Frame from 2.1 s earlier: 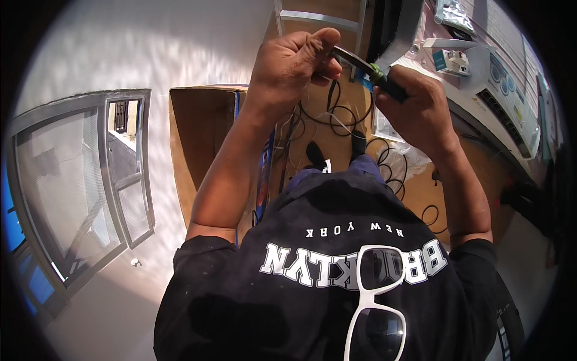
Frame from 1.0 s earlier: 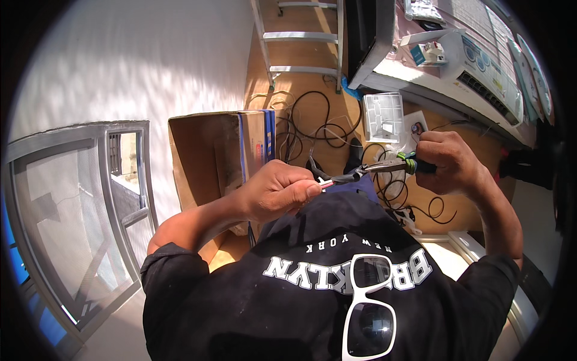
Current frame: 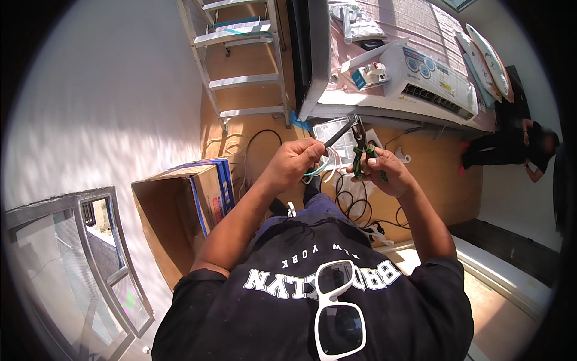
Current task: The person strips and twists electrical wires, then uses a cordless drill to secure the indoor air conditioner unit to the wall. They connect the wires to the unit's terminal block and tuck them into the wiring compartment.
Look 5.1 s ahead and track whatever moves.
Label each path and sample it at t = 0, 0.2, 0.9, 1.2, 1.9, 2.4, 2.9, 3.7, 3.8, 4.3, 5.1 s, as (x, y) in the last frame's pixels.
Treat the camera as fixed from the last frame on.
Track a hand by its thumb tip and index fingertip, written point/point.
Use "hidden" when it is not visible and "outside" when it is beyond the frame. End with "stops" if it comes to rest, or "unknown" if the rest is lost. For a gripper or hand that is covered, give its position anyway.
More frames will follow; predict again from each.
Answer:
green-handled long-nose pliers: (363, 150) (348, 153) (347, 157) (343, 158) (313, 173) (316, 174) (317, 168) (274, 157) (274, 155) (262, 170) (263, 170)
black multi-core electrical cable: (323, 150) (316, 141) (299, 143) (291, 149) (296, 172) (302, 172) (277, 156) (264, 174) (261, 173) (250, 196) (242, 191)
left hand: (320, 145)/(327, 155) (313, 138)/(313, 143) (298, 140)/(300, 144) (298, 148)/(296, 149) (304, 176)/(295, 173) (312, 174)/(302, 171) (277, 148)/(282, 154) (260, 176)/(263, 171) (257, 179)/(259, 174) (239, 199)/(248, 193) (234, 197)/(232, 190)
right hand: (369, 162)/(364, 163) (351, 165)/(354, 168) (356, 172)/(345, 147) (354, 175)/(356, 164) (321, 195)/(318, 186) (311, 187)/(310, 184) (320, 175)/(326, 161) (275, 176)/(268, 176) (269, 175)/(263, 174) (259, 187)/(253, 184) (254, 189)/(250, 185)

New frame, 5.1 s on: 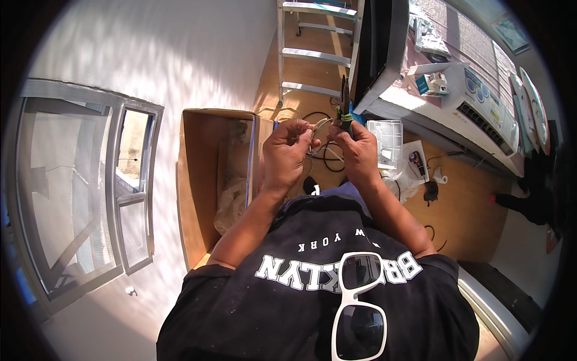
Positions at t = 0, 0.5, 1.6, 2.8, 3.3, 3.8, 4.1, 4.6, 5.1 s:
green-handled long-nose pliers: (345, 114) (334, 109) (376, 150) (395, 224) (381, 227) (388, 222) (398, 214) (395, 236) (411, 223)
black multi-core electrical cable: (318, 128) (315, 125) (345, 143) (388, 226) (373, 233) (372, 233) (360, 222) (379, 226) (383, 221)
left hand: (309, 131)/(309, 124) (311, 124)/(311, 119) (340, 130)/(346, 128) (391, 227)/(393, 224) (375, 230)/(374, 229) (374, 208)/(365, 225) (364, 197)/(358, 216) (378, 212)/(366, 225) (383, 222)/(375, 229)
right hand: (332, 129)/(327, 126) (323, 124)/(317, 124) (364, 157)/(363, 155) (393, 237)/(390, 229) (375, 240)/(380, 240) (379, 231)/(370, 239) (384, 218)/(383, 233) (395, 227)/(398, 219) (399, 230)/(395, 232)

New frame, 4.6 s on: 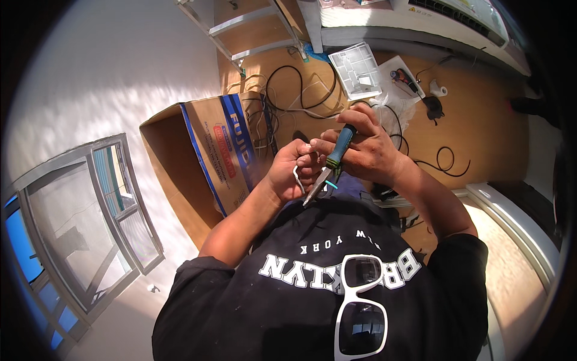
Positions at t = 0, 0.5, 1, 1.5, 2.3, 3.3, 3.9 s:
green-handled long-nose pliers: (332, 165) (355, 142) (346, 143) (347, 139) (359, 170) (335, 146) (383, 131)
black multi-core electrical cable: (307, 159) (315, 151) (329, 162) (324, 166) (319, 153) (310, 156) (369, 149)
left hand: (306, 143)/(292, 162) (314, 153)/(310, 164) (323, 163)/(318, 165) (320, 168)/(315, 170) (317, 143)/(318, 158) (302, 120)/(310, 126) (367, 147)/(371, 151)
right hand: (333, 155)/(322, 142) (335, 157)/(334, 161) (333, 152)/(331, 162) (328, 160)/(330, 166) (334, 176)/(335, 159) (319, 169)/(317, 170) (378, 151)/(384, 142)

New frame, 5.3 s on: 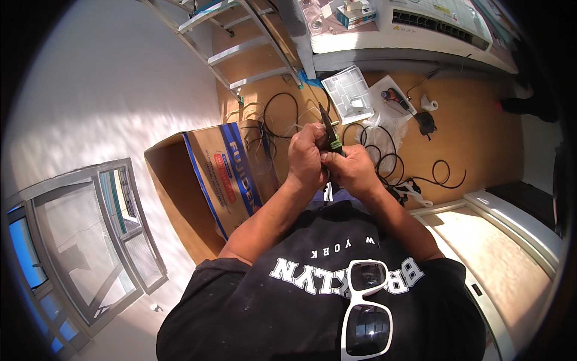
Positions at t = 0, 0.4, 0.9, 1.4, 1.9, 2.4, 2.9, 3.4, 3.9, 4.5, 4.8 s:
green-handled long-nose pliers: (334, 140) (353, 120) (336, 164) (352, 167) (365, 171) (377, 171) (351, 167) (358, 178) (423, 225) (418, 184) (386, 165)
black multi-core electrical cable: (320, 148) (314, 129) (327, 150) (321, 153) (327, 162) (336, 168) (327, 183) (332, 182) (360, 205) (286, 139) (286, 138)
left hand: (316, 129)/(317, 137) (283, 118)/(286, 135) (315, 148)/(306, 160) (307, 157)/(308, 171) (316, 172)/(321, 177) (331, 182)/(331, 180) (325, 187)/(326, 183) (325, 181)/(331, 174) (349, 189)/(353, 188) (303, 134)/(302, 130) (292, 139)/(288, 135)
right hand: (323, 155)/(325, 170) (340, 120)/(344, 144) (328, 154)/(320, 144) (333, 168)/(332, 155) (338, 180)/(338, 171) (349, 184)/(350, 174) (337, 174)/(336, 189) (335, 181)/(337, 185) (403, 221)/(396, 220) (409, 187)/(410, 187) (381, 168)/(383, 169)

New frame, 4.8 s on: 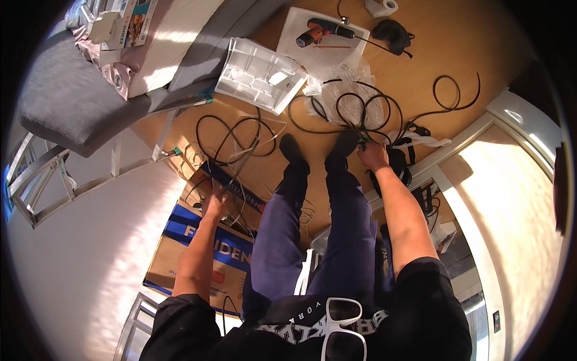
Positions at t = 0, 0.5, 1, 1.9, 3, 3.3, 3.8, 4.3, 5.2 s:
green-handled long-nose pliers: (362, 141) (322, 103) (286, 183) outside outside outside outside outside outside
black multi-core electrical cable: (233, 171) (224, 148) stops
black multi-core electrical cable: (356, 110) (349, 108) (286, 188) (222, 342) outside outside outside outside (245, 344)
left hand: (227, 195)/(222, 189) (244, 218)/(243, 217) (267, 213)/(271, 198) outside outside outside outside outside outside
right hand: (356, 150)/(362, 146) (319, 111)/(325, 110) (281, 203)/(288, 186) outside outside outside outside outside outside

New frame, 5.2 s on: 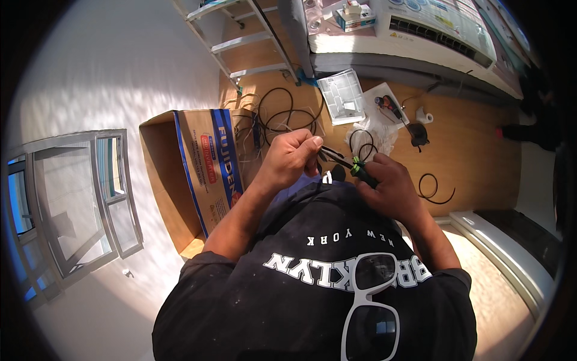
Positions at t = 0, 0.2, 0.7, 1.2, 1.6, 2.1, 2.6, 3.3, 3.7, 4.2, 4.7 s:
green-handled long-nose pliers: (355, 168) (354, 169) (349, 159) (352, 155) (363, 156) (355, 150) (410, 162) (432, 149) (425, 156) (429, 140) (440, 125)
black multi-core electrical cable: (323, 151) (324, 152) (326, 128) (327, 117) (332, 139) (344, 114) (340, 163) (399, 118) (415, 133) (425, 127) (445, 114)
left hand: (320, 137)/(312, 155) (318, 143)/(309, 156) (305, 120)/(317, 127) (324, 131)/(325, 128) (330, 142)/(318, 142) (325, 108)/(349, 128) (316, 167)/(284, 170) (402, 127)/(399, 128) (413, 143)/(407, 138) (423, 135)/(421, 130) (449, 122)/(432, 120)
right hand: (362, 181)/(371, 176) (362, 183)/(369, 181) (352, 176)/(354, 182) (354, 177)/(359, 179) (366, 172)/(378, 167) (363, 171)/(347, 175) (423, 178)/(436, 168) (445, 156)/(433, 171) (418, 173)/(418, 172) (424, 151)/(423, 153) (434, 132)/(438, 131)

